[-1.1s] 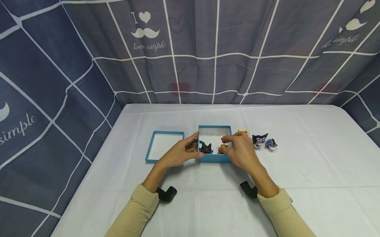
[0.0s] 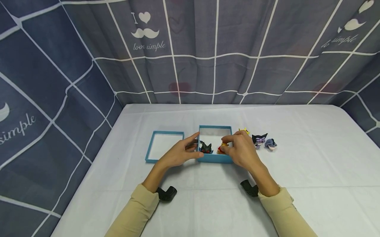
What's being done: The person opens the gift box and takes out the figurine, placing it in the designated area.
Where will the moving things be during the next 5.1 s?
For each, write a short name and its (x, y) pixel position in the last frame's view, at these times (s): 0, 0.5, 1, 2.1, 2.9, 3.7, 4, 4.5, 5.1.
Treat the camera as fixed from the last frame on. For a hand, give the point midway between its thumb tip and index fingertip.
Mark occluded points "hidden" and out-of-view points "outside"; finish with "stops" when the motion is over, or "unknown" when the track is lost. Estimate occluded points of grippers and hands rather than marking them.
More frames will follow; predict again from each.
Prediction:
yellow bear figurine in red shirt: (223, 148) (222, 146) (221, 144) (230, 144) (245, 146) (257, 148) (258, 150) (256, 154) (257, 155)
right hand: (221, 146) (221, 143) (220, 141) (231, 141) (244, 142) (257, 143) (258, 146) (256, 150) (257, 151)

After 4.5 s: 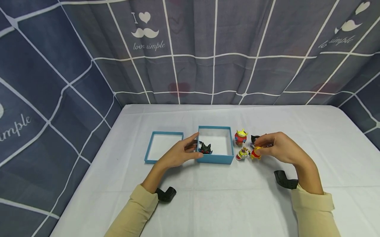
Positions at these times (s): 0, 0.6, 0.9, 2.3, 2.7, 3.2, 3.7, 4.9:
right hand: (256, 150) (256, 151) (256, 152) (256, 145) (237, 141) (214, 142) (208, 145) (205, 146)

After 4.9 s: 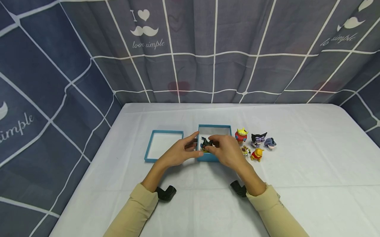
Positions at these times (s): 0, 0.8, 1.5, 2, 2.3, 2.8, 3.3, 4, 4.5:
black cat-eared figurine with yellow base: (206, 145) (207, 144) (207, 143) (207, 144) (208, 143) (211, 140) (220, 141) (236, 143) (252, 144)
right hand: (205, 145) (204, 145) (205, 144) (205, 146) (206, 144) (211, 141) (219, 142) (237, 143) (255, 142)

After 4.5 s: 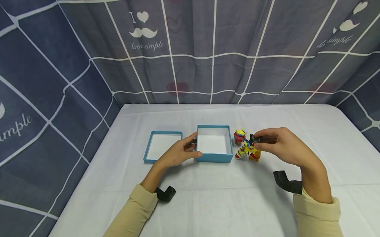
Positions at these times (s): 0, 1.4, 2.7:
black cat-eared figurine with yellow base: (251, 145) (277, 149) (273, 154)
right hand: (253, 143) (283, 147) (279, 153)

